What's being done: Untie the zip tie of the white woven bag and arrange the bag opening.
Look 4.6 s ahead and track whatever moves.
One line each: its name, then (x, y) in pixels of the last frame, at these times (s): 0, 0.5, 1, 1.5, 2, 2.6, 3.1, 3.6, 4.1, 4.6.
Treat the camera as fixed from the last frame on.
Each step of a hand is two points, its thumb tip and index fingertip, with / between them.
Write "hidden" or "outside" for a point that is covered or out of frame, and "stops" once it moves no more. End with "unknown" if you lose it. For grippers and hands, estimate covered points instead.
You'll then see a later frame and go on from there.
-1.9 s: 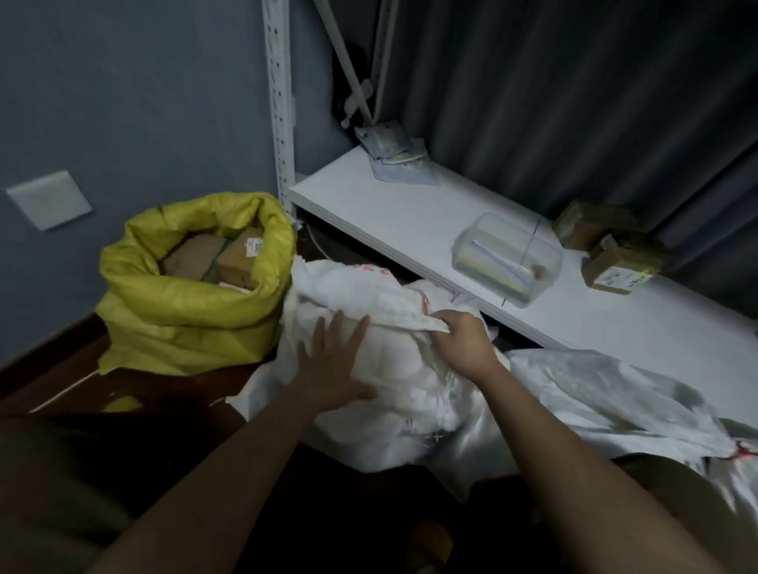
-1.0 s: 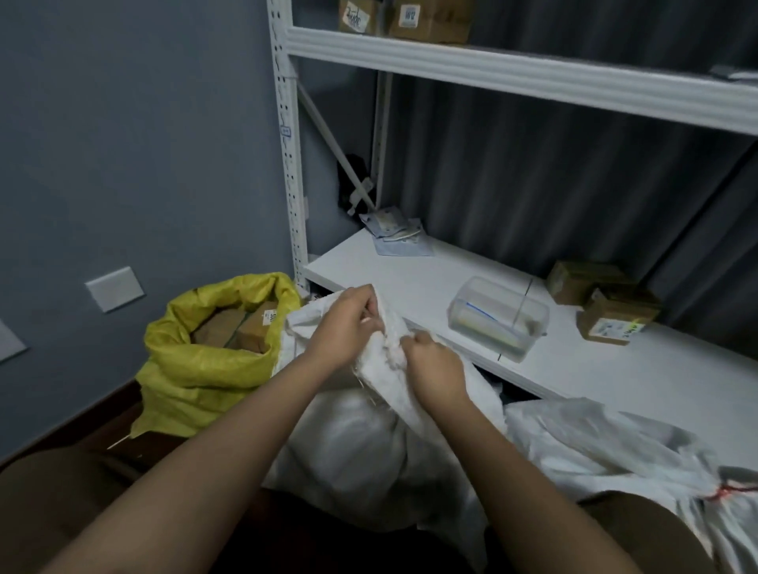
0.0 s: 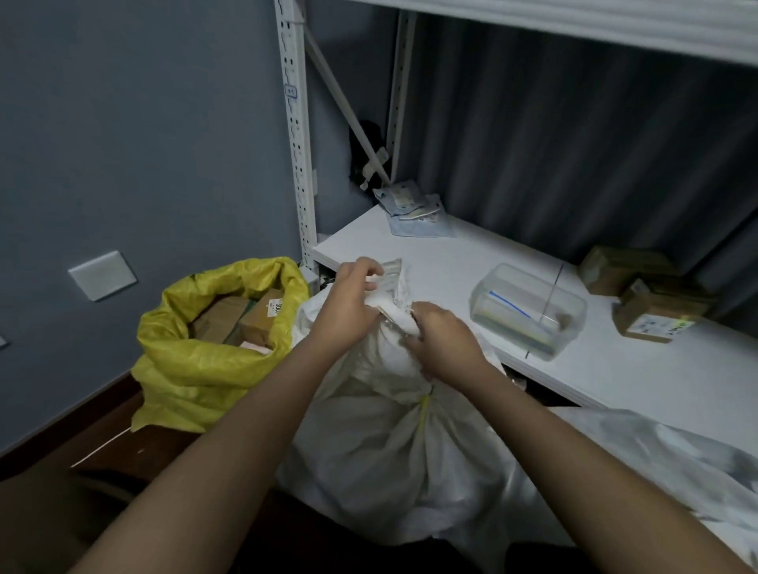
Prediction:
white woven bag: (397, 414) (408, 363) (419, 371) (409, 373) (401, 382) (389, 410) (381, 436) (384, 430) (387, 434) (389, 436)
yellow zip tie: (424, 408) (424, 408) (424, 408) (415, 396) (434, 381) (437, 418) (431, 431) (422, 435) (427, 429) (422, 433)
left hand: (376, 306)/(383, 276) (373, 257)/(378, 262) (405, 305)/(402, 287) (397, 373)/(404, 370) (410, 402)/(415, 390) (412, 421)/(413, 406) (408, 445)/(404, 448) (411, 448)/(407, 445) (421, 441)/(410, 439) (419, 447)/(409, 446)
right hand: (402, 337)/(408, 319) (438, 263)/(427, 255) (428, 304)/(434, 279) (430, 392)/(422, 377) (433, 382)/(438, 392) (425, 429)/(433, 443) (422, 436)/(430, 446) stops

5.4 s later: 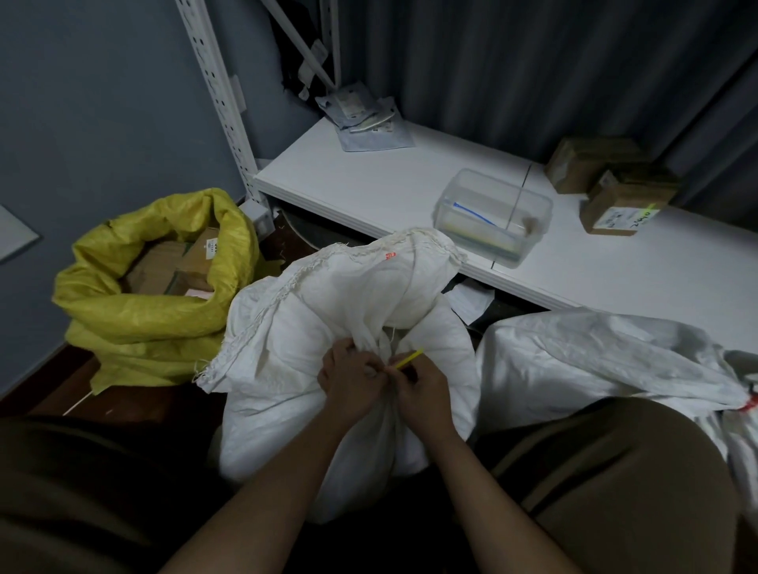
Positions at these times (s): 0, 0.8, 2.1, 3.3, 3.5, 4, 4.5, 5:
yellow zip tie: (403, 362) (414, 366) (416, 367) (399, 373) (400, 374) (399, 373) (394, 376) (366, 355)
left hand: (383, 369)/(384, 362) (395, 370)/(393, 366) (396, 370)/(396, 366) (396, 374)/(395, 367) (395, 375)/(396, 369) (398, 374)/(397, 368) (395, 376)/(395, 373) (362, 358)/(365, 360)
right hand: (390, 368)/(394, 370) (402, 374)/(402, 373) (407, 375)/(406, 374) (401, 382)/(401, 376) (400, 385)/(400, 376) (399, 385)/(398, 374) (402, 376)/(392, 370) (368, 383)/(354, 376)

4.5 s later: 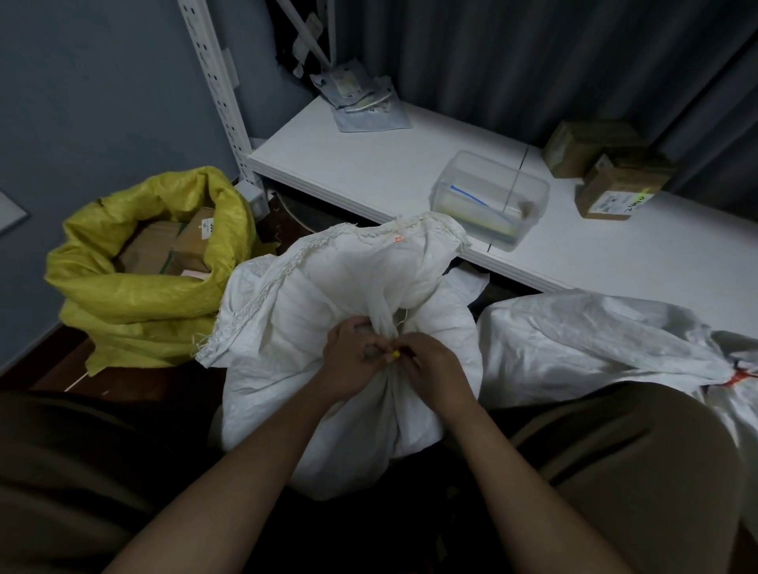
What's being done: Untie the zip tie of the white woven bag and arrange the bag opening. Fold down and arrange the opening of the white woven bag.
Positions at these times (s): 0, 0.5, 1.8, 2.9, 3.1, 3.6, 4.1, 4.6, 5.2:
white woven bag: (349, 352) (343, 352) (374, 301) (339, 331) (349, 316) (349, 350) (350, 337) (347, 304) (379, 249)
yellow zip tie: (393, 354) (367, 332) hidden hidden hidden hidden hidden hidden hidden
left hand: (395, 354)/(394, 351) (363, 335)/(367, 336) (401, 201)/(400, 199) (306, 282)/(301, 261) (260, 268)/(269, 256) (305, 309)/(289, 303) (318, 252)/(301, 235) (294, 163)/(305, 154) outside
right hand: (402, 353)/(391, 348) (368, 359)/(355, 352) (440, 201)/(437, 202) (409, 257)/(408, 256) (439, 289)/(443, 287) (403, 306)/(416, 313) (353, 235)/(348, 205) (391, 176)/(387, 167) outside

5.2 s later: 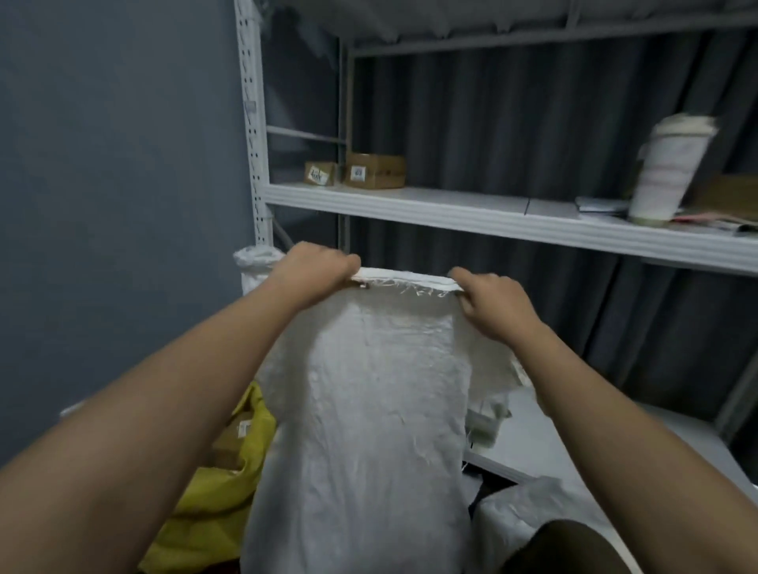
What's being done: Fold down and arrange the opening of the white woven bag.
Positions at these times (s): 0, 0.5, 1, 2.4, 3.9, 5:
white woven bag: (373, 420) (386, 403) (388, 415) (372, 482) (343, 510) (336, 525)
left hand: (355, 274)/(344, 265) (356, 290)/(340, 299) (373, 313)/(365, 308) (363, 352)/(367, 355) (346, 414)/(323, 380) (334, 393)/(313, 416)
right hand: (457, 291)/(452, 280) (419, 303)/(410, 293) (447, 330)/(433, 317) (390, 343)/(375, 315) (359, 392)/(366, 386) (368, 419)/(370, 413)

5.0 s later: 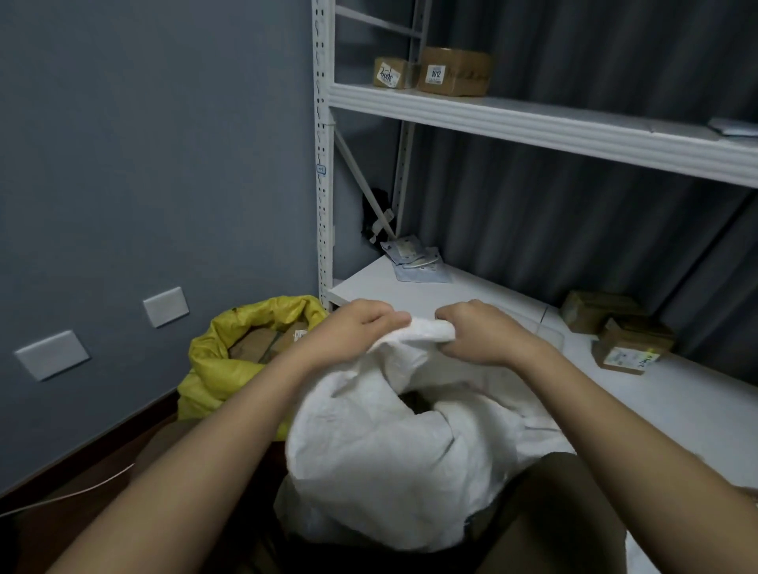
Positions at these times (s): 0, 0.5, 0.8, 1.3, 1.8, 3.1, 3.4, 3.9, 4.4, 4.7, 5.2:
white woven bag: (403, 438) (396, 448) (394, 445) (391, 455) (391, 448) (432, 444) (413, 401) (418, 406) (437, 412) stops
left hand: (409, 315)/(385, 335) (429, 337)/(407, 356) (416, 337)/(404, 343) (425, 358)/(415, 329) (430, 309)/(406, 328) (443, 308)/(422, 335) (449, 265)/(410, 262) (441, 298)/(427, 293) (480, 291)/(468, 305) (497, 312)/(489, 289) (485, 277)/(474, 271)
right hand: (438, 346)/(442, 341) (427, 377)/(423, 358) (427, 366)/(429, 349) (415, 381)/(425, 363) (470, 355)/(468, 343) (464, 355)/(483, 356) (499, 263)/(526, 260) (493, 303)/(489, 316) (488, 302)/(499, 309) (499, 309)/(486, 323) (508, 321)/(494, 320)

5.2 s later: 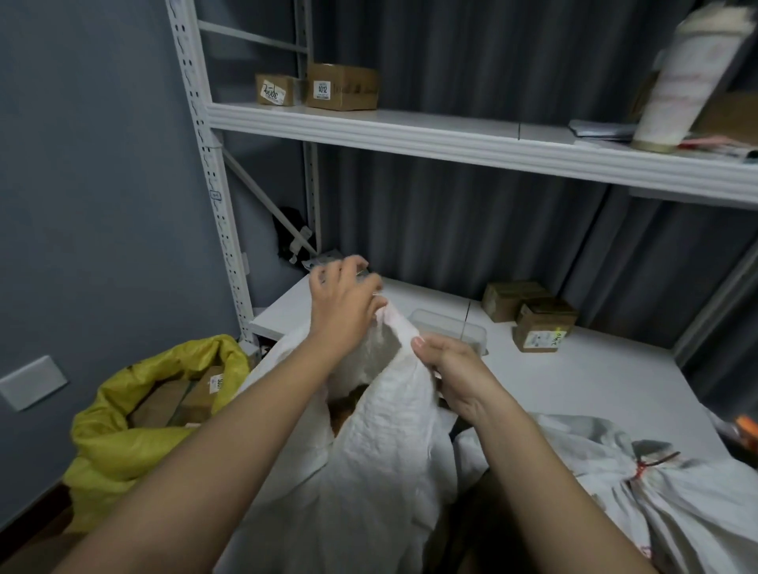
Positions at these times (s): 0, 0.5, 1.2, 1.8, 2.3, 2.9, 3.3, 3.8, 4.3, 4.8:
white woven bag: (355, 456) (353, 435) (343, 445) (336, 446) (336, 441) (344, 446) (347, 449) (335, 450) (343, 439) (343, 435)
left hand: (386, 299)/(375, 294) (361, 299)/(371, 309) (361, 320)/(385, 305) (366, 324)/(382, 321) (367, 322)/(380, 316) (367, 331)/(377, 343) (372, 384)/(347, 350) (328, 329)/(334, 336) (360, 336)/(349, 331) (354, 343)/(343, 333)
right hand: (410, 343)/(397, 345) (382, 292)/(391, 286) (360, 326)/(362, 313) (365, 334)/(362, 330) (363, 342)/(363, 339) (368, 345)/(357, 345) (371, 318)/(386, 299) (374, 324)/(384, 322) (386, 329)/(403, 338) (395, 323)/(385, 324)

